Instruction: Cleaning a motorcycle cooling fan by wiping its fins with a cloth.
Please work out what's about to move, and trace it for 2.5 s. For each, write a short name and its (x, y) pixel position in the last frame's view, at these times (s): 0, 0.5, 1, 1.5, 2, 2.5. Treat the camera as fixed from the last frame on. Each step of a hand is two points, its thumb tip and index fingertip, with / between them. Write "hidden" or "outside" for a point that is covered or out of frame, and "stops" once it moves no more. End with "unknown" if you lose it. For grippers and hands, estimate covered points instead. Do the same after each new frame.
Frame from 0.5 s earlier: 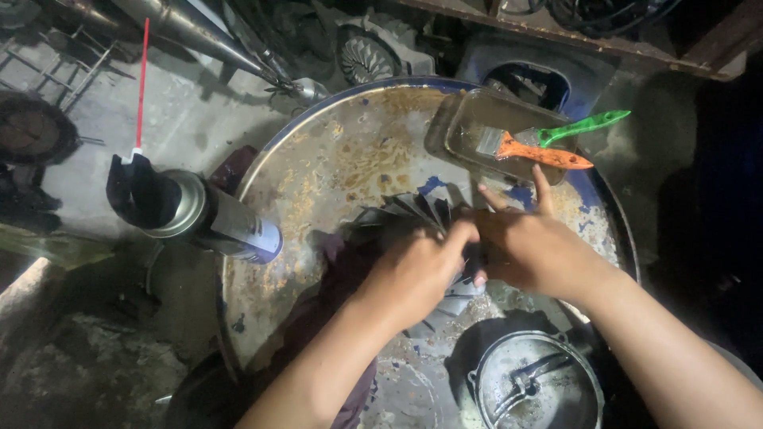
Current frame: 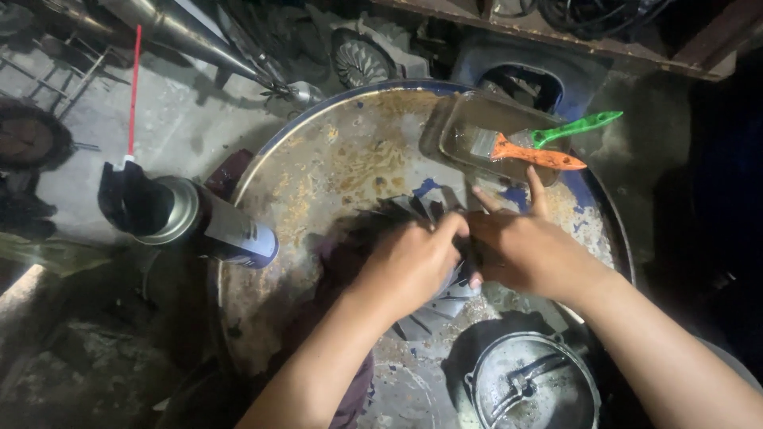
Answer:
left hand: (450, 250)/(459, 234) (443, 246)/(449, 232) (439, 228)/(439, 224) (419, 289)/(438, 277) (369, 242)/(355, 234) (390, 294)/(397, 289)
right hand: (477, 274)/(474, 247) (476, 277)/(467, 237) (481, 271)/(454, 223) (483, 276)/(460, 230) (477, 281)/(455, 219) (446, 317)/(445, 223)

